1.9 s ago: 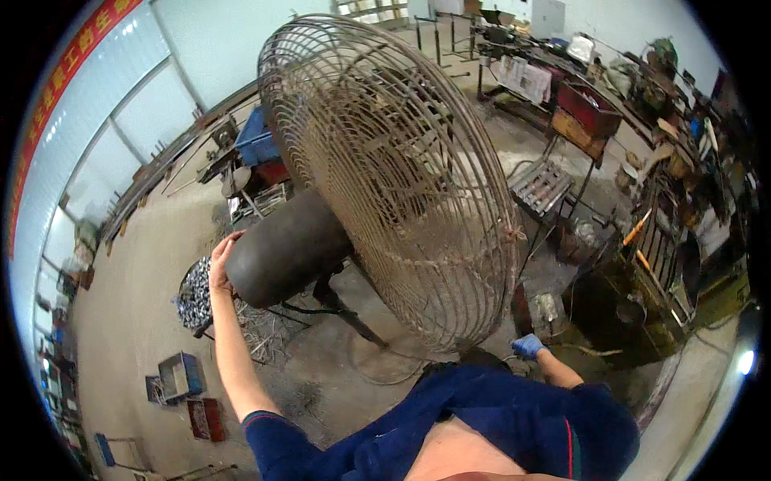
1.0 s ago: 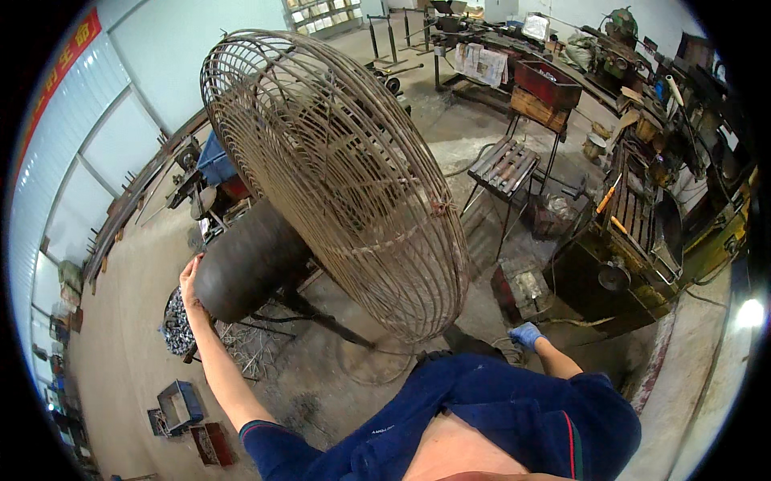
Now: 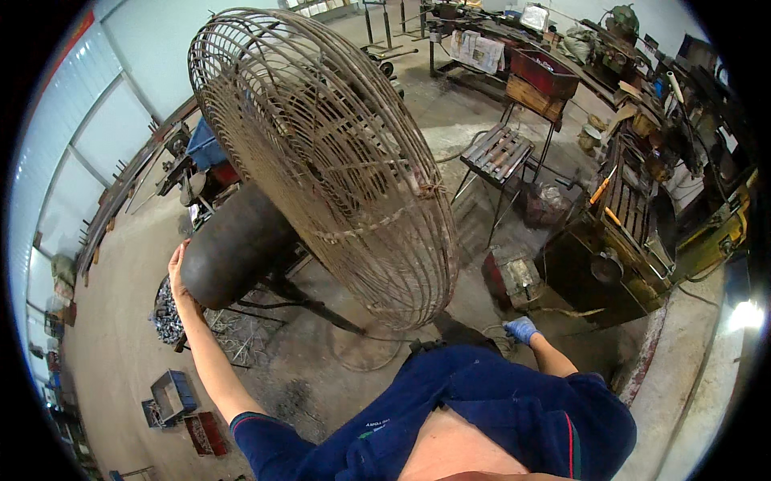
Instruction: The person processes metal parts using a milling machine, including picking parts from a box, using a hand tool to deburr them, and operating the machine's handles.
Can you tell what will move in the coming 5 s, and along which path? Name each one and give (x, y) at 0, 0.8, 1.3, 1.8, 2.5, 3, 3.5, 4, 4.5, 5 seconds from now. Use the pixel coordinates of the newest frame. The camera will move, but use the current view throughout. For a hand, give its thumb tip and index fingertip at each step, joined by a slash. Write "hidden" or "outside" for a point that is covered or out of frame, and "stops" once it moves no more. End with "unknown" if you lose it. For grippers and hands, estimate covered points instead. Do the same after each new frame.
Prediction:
large pedestal fan: (310, 183) (313, 193) (277, 233) stops
orange air blow gun: (601, 189) (601, 189) (601, 189) (601, 189) (601, 189) (601, 189) (601, 189) (601, 189) (601, 192) (605, 150)
left hand: (183, 245)/(191, 240) (179, 249)/(198, 240) (238, 362)/(245, 354) (453, 328)/(463, 335) (459, 237)/(455, 247) (469, 170)/(469, 174) (505, 176)/(502, 178) (563, 169)/(563, 171) stops
right hand: (505, 325)/(505, 332) (515, 336)/(519, 337) (519, 302)/(521, 306) (534, 258)/(533, 265) (549, 292)/(543, 299) (545, 269)/(542, 277) (553, 248)/(554, 253) (578, 222)/(581, 234) (579, 210)/(577, 218) (591, 171)/(599, 185)

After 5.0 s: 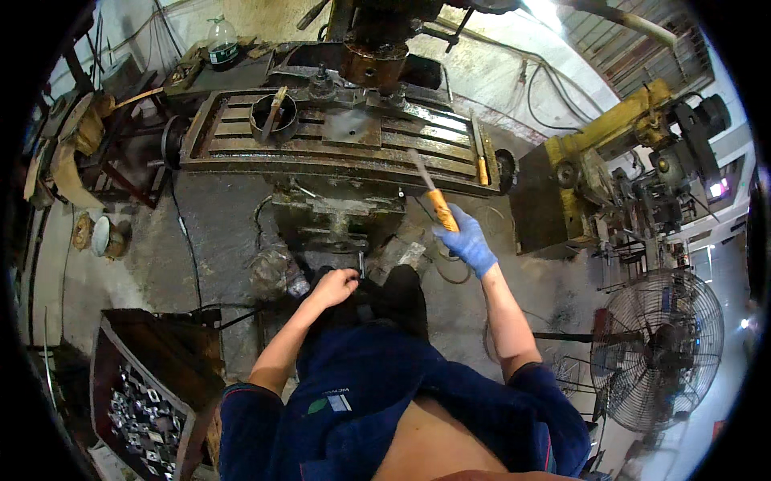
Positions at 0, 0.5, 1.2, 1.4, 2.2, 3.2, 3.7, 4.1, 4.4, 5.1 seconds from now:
orange air blow gun: (441, 208) (391, 157) (430, 295) (444, 226) (405, 192) stops
small metal block: hidden hidden hidden hidden hidden (133, 370) (151, 212) (345, 122) (352, 119) (357, 106)
left hand: (356, 284)/(358, 275) (339, 310)/(339, 296) (345, 240)/(353, 238) (336, 223)/(339, 214) (115, 396)/(105, 381) (155, 380)/(145, 372) (132, 202)/(142, 180) (332, 131)/(338, 118) (342, 126)/(348, 114) (354, 114)/(354, 108)
right hand: (433, 229)/(442, 208) (386, 167)/(402, 165) (417, 301)/(424, 293) (429, 240)/(432, 240) (410, 204)/(418, 211) (399, 235)/(404, 233) (397, 248)/(398, 247) (435, 277)/(435, 277) (453, 288)/(450, 289) (466, 277)/(464, 278)

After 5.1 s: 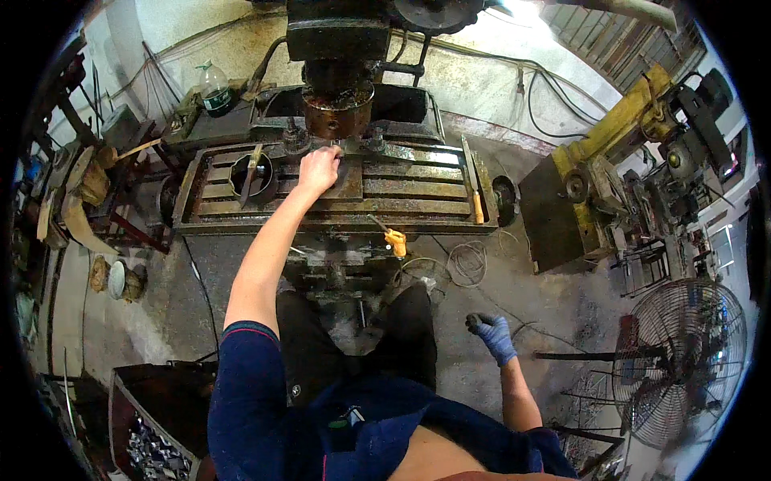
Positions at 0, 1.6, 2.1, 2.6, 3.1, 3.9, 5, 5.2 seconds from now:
wooden-handled oil brush: (251, 172) (251, 172) (251, 172) (253, 167) (248, 174) (237, 192) (318, 162) (315, 161)
milling machine feed lever: (626, 8) (555, 91) (545, 107) (548, 107) (548, 102) (549, 96) (544, 110) (539, 112)
left hand: (338, 161)/(336, 154) (333, 157)/(321, 158) (335, 155)/(322, 153) (258, 183)/(250, 166) (238, 194)/(235, 184) (219, 212)/(221, 201) (310, 169)/(310, 166) (307, 170)/(307, 167)
right hand: (471, 319)/(469, 318) (626, 150)/(589, 141) (612, 174)/(579, 156) (612, 170)/(578, 154) (616, 165)/(581, 147) (618, 163)/(584, 145) (616, 179)/(576, 164) (605, 184)/(566, 173)

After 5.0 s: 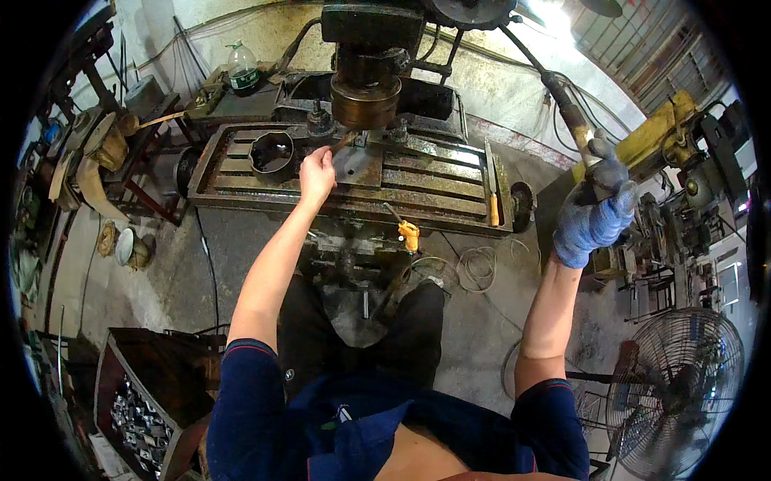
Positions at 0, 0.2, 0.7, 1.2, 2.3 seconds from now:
wooden-handled oil brush: (339, 147) (336, 146) (318, 156) (299, 165) (337, 154)
milling machine feed lever: (569, 111) (563, 112) (553, 119) (550, 130) (589, 99)
left hand: (330, 152)/(331, 149) (327, 153)/(328, 150) (298, 169)/(303, 164) (281, 179)/(289, 173) (327, 161)/(329, 155)
right hand: (635, 186)/(597, 168) (624, 190)/(586, 177) (603, 195)/(566, 189) (586, 203)/(556, 191) (644, 158)/(618, 134)

